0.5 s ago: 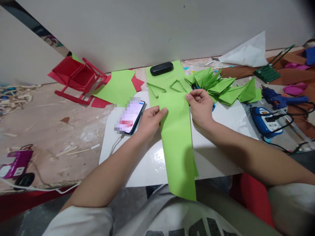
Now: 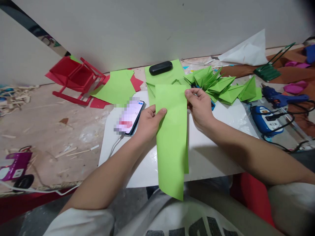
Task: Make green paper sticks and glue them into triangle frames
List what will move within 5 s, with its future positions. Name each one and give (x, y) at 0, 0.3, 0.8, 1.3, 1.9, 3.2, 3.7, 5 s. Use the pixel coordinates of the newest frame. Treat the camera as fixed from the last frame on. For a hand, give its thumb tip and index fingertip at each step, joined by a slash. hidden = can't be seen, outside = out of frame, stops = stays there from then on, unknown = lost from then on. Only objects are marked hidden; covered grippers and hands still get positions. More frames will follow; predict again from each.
folded green paper sheet: (172, 134) (165, 126) (164, 124) (165, 125) (166, 125) (166, 120) (173, 111) (180, 98)
left hand: (170, 107)/(168, 109) (162, 100)/(161, 102) (166, 103)/(160, 101) (168, 105)/(164, 102) (168, 106)/(164, 104) (169, 107)/(157, 100) (161, 101)/(154, 114) (167, 108)/(162, 115)
right hand: (184, 88)/(188, 94) (175, 97)/(179, 109) (173, 100)/(178, 109) (173, 101)/(178, 108) (171, 100)/(177, 109) (174, 100)/(180, 109) (185, 90)/(189, 101) (195, 78)/(196, 91)

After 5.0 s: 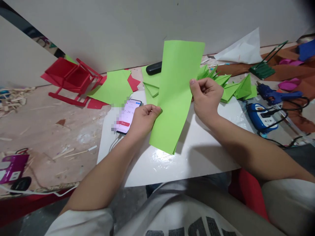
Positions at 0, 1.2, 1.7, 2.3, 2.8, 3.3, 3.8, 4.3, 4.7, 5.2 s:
folded green paper sheet: (177, 97) (192, 82) (195, 79) (178, 95) (150, 112) (159, 113) (173, 119) (176, 128) (177, 128) (179, 136)
left hand: (164, 107)/(159, 114) (173, 126)/(168, 124) (169, 126)/(165, 120) (174, 118)/(164, 96) (154, 104)/(167, 108) (140, 94)/(169, 100) (166, 109)/(166, 109) (156, 106)/(149, 98) (160, 112)/(147, 97) (162, 113)/(157, 98)
right hand: (190, 77)/(192, 90) (206, 66)/(209, 77) (211, 62)/(212, 74) (192, 74)/(192, 91) (164, 109)/(166, 102) (166, 101)/(180, 106) (171, 93)/(178, 103) (171, 100)/(179, 107) (171, 102)/(176, 103) (168, 117)/(172, 116)

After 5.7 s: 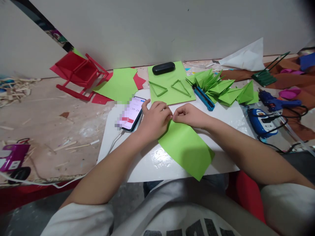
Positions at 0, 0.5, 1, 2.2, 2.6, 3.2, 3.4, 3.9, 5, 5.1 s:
folded green paper sheet: (182, 141) (179, 139) (172, 129) (172, 90) (172, 99) (168, 107) (166, 106) (161, 104) (171, 119) (171, 121)
left hand: (169, 116)/(171, 120) (159, 106)/(160, 110) (143, 97)/(146, 99) (171, 106)/(170, 104) (170, 105)/(168, 103) (163, 102)/(159, 97) (160, 101)/(155, 94) (152, 98)/(144, 89) (163, 102)/(161, 98) (165, 104)/(164, 100)
right hand: (173, 120)/(174, 123) (173, 119)/(178, 122) (176, 119)/(179, 120) (180, 88)/(186, 96) (182, 87)/(191, 102) (174, 95)/(182, 109) (172, 98)/(179, 112) (172, 100)/(180, 114) (173, 116)/(175, 111) (171, 112)/(178, 113)

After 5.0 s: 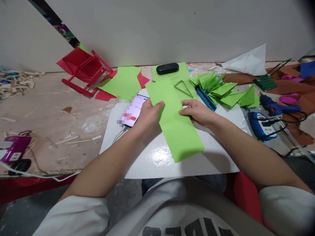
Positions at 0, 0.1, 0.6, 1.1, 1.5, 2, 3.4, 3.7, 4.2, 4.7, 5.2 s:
folded green paper sheet: (173, 118) (173, 120) (176, 118) (176, 118) (179, 123) (177, 120) (171, 111) (177, 110) (179, 116) stops
left hand: (167, 101)/(164, 97) (169, 103)/(167, 99) (176, 106)/(172, 106) (171, 102)/(170, 101) (167, 106)/(166, 103) (173, 110)/(166, 97) (170, 105)/(152, 87) (167, 107)/(163, 101) (179, 123)/(181, 102) (173, 118)/(177, 107) (169, 115)/(175, 107)
right hand: (175, 115)/(178, 111) (174, 111)/(180, 113) (178, 101)/(182, 105) (180, 104)/(181, 103) (184, 103)/(182, 100) (180, 106)/(178, 96) (176, 105)/(182, 103) (183, 99)/(184, 98) (182, 105)/(179, 102) (181, 104)/(178, 106) (182, 104)/(180, 103)

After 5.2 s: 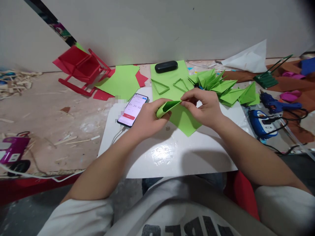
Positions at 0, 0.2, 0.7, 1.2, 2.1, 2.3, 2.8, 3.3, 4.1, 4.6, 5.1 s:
folded green paper sheet: (179, 113) (179, 115) (179, 115) (181, 112) (178, 112) (179, 112) (178, 111) (177, 107) (172, 102) (167, 116) (172, 117)
left hand: (168, 114)/(174, 106) (168, 113)/(174, 107) (175, 106)/(170, 103) (174, 107)/(171, 99) (174, 106)/(174, 106) (173, 106)/(173, 105) (172, 105)/(171, 104) (168, 100)/(166, 102) (161, 99)/(159, 101) (169, 107)/(164, 108) (170, 104)/(163, 106)
right hand: (181, 102)/(179, 102) (181, 104)/(178, 106) (180, 104)/(175, 105) (185, 105)/(180, 106) (184, 104)/(183, 106) (183, 104)/(181, 105) (185, 102)/(181, 105) (188, 98)/(183, 101) (186, 99)/(187, 100) (173, 119)/(174, 115) (174, 109)/(174, 105)

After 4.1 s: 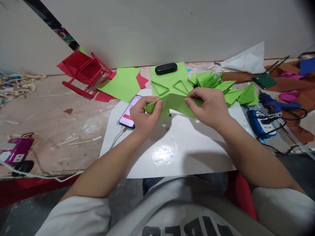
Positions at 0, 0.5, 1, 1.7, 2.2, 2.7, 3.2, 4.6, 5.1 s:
folded green paper sheet: (171, 103) (166, 117) (171, 117) (173, 107) (168, 102) (170, 101) (152, 85) (185, 140) (186, 138)
small pink cutter: hidden hidden hidden hidden hidden hidden hidden (202, 137) (219, 119)
left hand: (161, 100)/(159, 102) (168, 108)/(164, 109) (169, 105)/(163, 107) (162, 97)/(151, 103) (160, 96)/(144, 100) (130, 84)/(149, 89) (157, 91)/(150, 90) (195, 152)/(197, 128) (195, 150)/(198, 129)
right hand: (185, 100)/(186, 101) (172, 119)/(173, 116) (173, 110)/(173, 105) (206, 84)/(174, 98) (183, 97)/(176, 94) (191, 82)/(186, 90) (181, 95)/(186, 97) (204, 139)/(203, 142) (219, 120)/(219, 123)

